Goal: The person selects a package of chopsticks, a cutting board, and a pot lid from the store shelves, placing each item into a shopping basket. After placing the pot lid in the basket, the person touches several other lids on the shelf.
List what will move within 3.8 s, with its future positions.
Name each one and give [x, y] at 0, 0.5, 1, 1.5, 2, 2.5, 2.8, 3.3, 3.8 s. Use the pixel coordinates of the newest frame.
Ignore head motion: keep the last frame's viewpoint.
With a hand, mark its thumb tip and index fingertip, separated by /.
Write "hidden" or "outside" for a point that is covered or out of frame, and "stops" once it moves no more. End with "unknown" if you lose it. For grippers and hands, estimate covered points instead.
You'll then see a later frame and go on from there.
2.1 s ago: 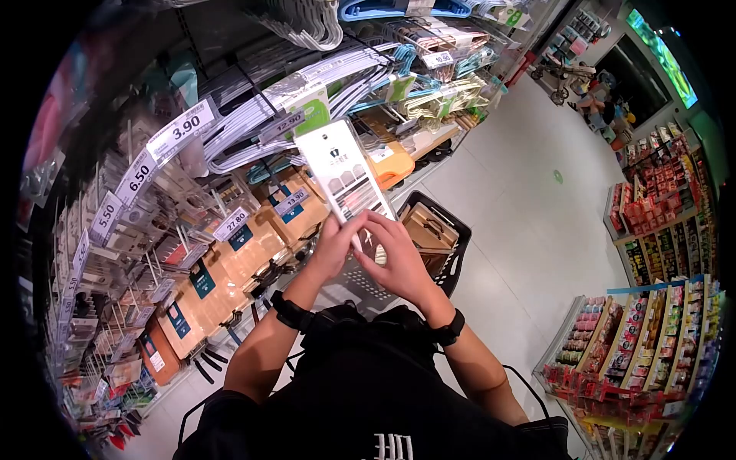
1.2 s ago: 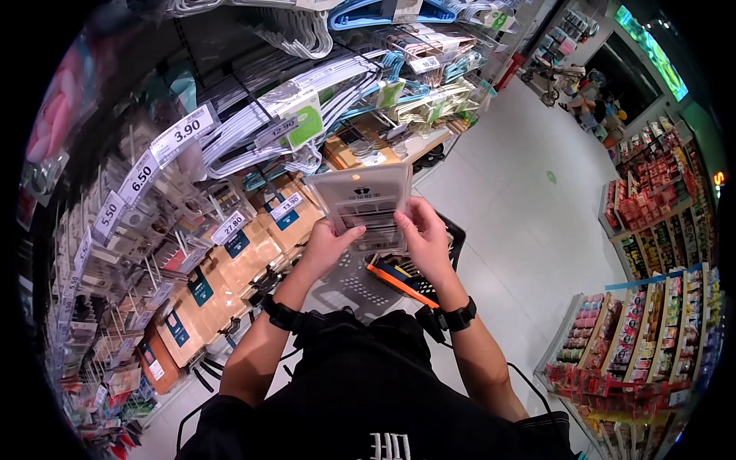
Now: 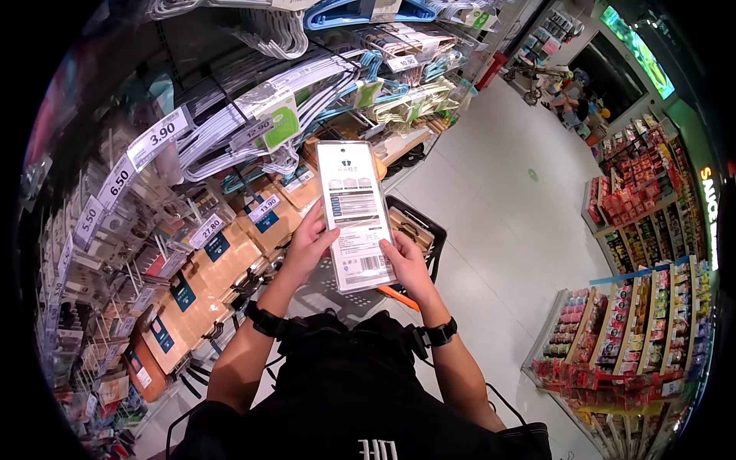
pack of multicolored chopsticks: [355, 215] [347, 206] [331, 211] [331, 228] [389, 267] [352, 309] [341, 323] [243, 331] [206, 351]
left hand: [337, 230]/[324, 199] [330, 235]/[309, 202] [346, 242]/[338, 220] [337, 257]/[334, 240] [398, 285]/[393, 272] [322, 321]/[313, 312] [289, 320]/[287, 313] [196, 329]/[198, 327] [167, 336]/[168, 335]
right hand: [383, 240]/[377, 234] [376, 241]/[375, 233] [341, 282]/[346, 237] [362, 272]/[364, 250] [424, 303]/[420, 302] [400, 323]/[403, 317] [392, 335]/[391, 327] [297, 338]/[297, 334] [248, 363]/[250, 361]

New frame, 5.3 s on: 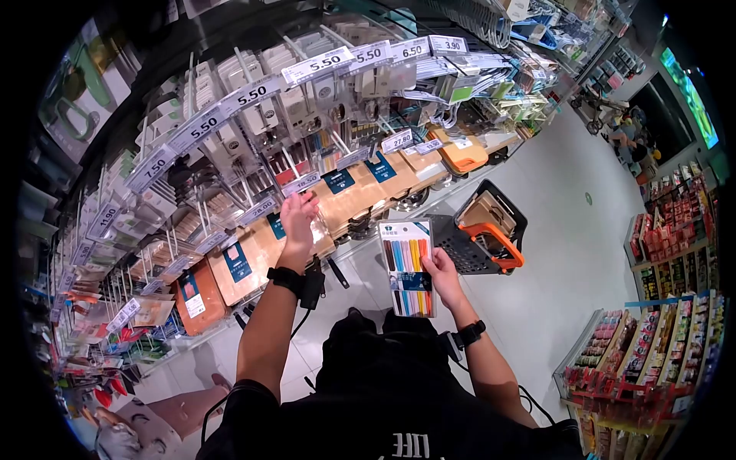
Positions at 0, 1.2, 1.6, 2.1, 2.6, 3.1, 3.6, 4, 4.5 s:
pack of multicolored chopsticks: [408, 268] [424, 270] [390, 218] [361, 201] [354, 194] [351, 184] [345, 170] [347, 147] [347, 147]
26.50 price tag holder: [300, 184] [355, 160] [357, 157] [356, 157] stops
left hand: [294, 194]/[302, 194] [339, 170]/[347, 174] [343, 166]/[350, 170] [344, 167]/[348, 169] [345, 171]/[345, 171] [347, 174]/[347, 174] [344, 179]/[348, 178] [349, 180]/[351, 181] [349, 192]/[348, 190]
right hand: [423, 257]/[423, 257] [428, 255]/[426, 256] [391, 202]/[391, 205] [376, 182]/[368, 183] [368, 175]/[362, 177] [363, 169]/[359, 172] [353, 170]/[351, 165] [362, 188]/[365, 188] [385, 223]/[382, 224]

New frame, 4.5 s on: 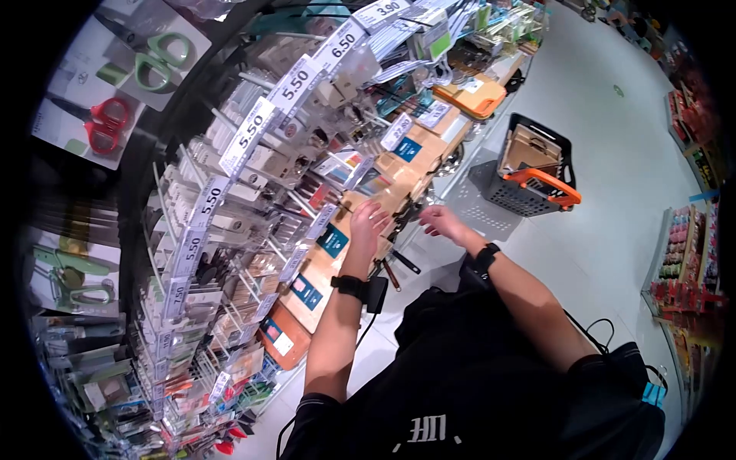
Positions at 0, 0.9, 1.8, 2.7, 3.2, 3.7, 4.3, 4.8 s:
left hand: [371, 204]/[372, 200] [354, 173]/[334, 150] [390, 235]/[368, 216] [369, 275]/[355, 260] [370, 296]/[366, 286] [397, 285]/[399, 277] [471, 241]/[470, 236] [529, 210]/[529, 205]
right hand: [422, 217]/[420, 218] [451, 175]/[450, 180] [391, 183]/[385, 175] [366, 231]/[362, 223] [408, 252]/[402, 252] [456, 248]/[451, 248] [536, 219]/[531, 218] [563, 186]/[563, 192]

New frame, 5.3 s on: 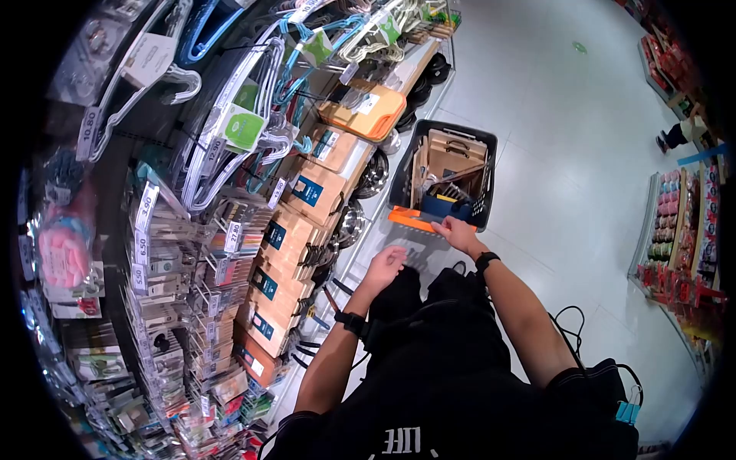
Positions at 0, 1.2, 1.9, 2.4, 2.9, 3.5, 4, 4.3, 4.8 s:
black shopping basket with orange handle: [446, 178] [445, 199] [454, 211] [444, 213] [432, 219] [432, 213] [434, 212] [431, 211] [425, 208]
pack of brown chopsticks with red label: [461, 175] [461, 175] [461, 175] [461, 175] [461, 175] [461, 175] [473, 180] [445, 171] [472, 183]
left hand: [401, 258]/[406, 251] [402, 171]/[402, 160] [405, 165]/[403, 156] [406, 167]/[403, 158] [399, 186]/[396, 170] [454, 158]/[452, 147] [481, 169]/[491, 165] [441, 155]/[445, 148] [484, 194]/[486, 192]
right hand: [433, 226]/[446, 230] [459, 219]/[453, 225] [490, 180]/[498, 171] [490, 182]/[495, 183] [491, 190]/[495, 191] [498, 195]/[500, 193] [503, 200]/[505, 196] [501, 201]/[505, 197] [492, 192]/[496, 192]

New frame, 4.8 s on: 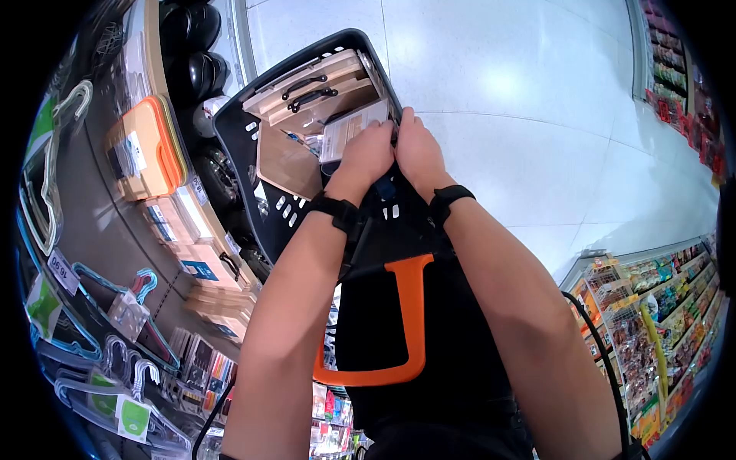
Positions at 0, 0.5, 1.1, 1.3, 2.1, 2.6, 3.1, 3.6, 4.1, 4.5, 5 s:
pack of brown chopsticks with red label: [353, 130] [347, 137] [302, 140] [291, 140] [291, 140] [291, 140] [291, 140] [291, 140] [294, 144] stops
white plastic cutting board: [378, 84] [378, 84] [378, 84] [378, 84] [370, 90] [373, 91] [358, 93] [358, 99] [360, 99] [360, 99] [354, 103]
left hand: [387, 144]/[388, 133] [372, 160]/[372, 158] [265, 157]/[266, 145] [354, 114]/[341, 109] [378, 103]/[373, 103] [365, 102]/[360, 104] [360, 109]/[354, 113] [369, 107]/[356, 109] [289, 139]/[301, 151] [303, 109]/[311, 116] [360, 110]/[359, 109]

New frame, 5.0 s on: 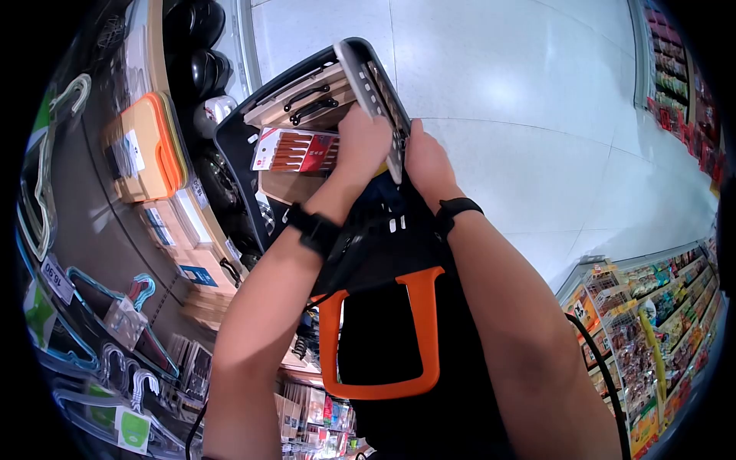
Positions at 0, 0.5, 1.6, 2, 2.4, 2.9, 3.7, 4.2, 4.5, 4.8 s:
black shopping basket with orange handle: [324, 167] [349, 209] [327, 168] [330, 167] [338, 171] [388, 181] [366, 347] stops
white plastic cutting board: [370, 108] [292, 161] [277, 230] [290, 234] [294, 226] [266, 239] [226, 411] outside outside outside
left hand: [377, 115]/[375, 115] [253, 232]/[256, 221] [249, 293]/[256, 288] [260, 299]/[265, 288] [266, 291]/[270, 283] [257, 301]/[258, 291] outside outside outside outside
right hand: [415, 146]/[416, 136] [409, 142]/[415, 137] [418, 133]/[426, 131] [427, 127]/[438, 125] [433, 122]/[444, 117] [473, 125]/[490, 111] [360, 256]/[375, 185] outside/[265, 457] outside/[264, 445] [283, 432]/[299, 401]

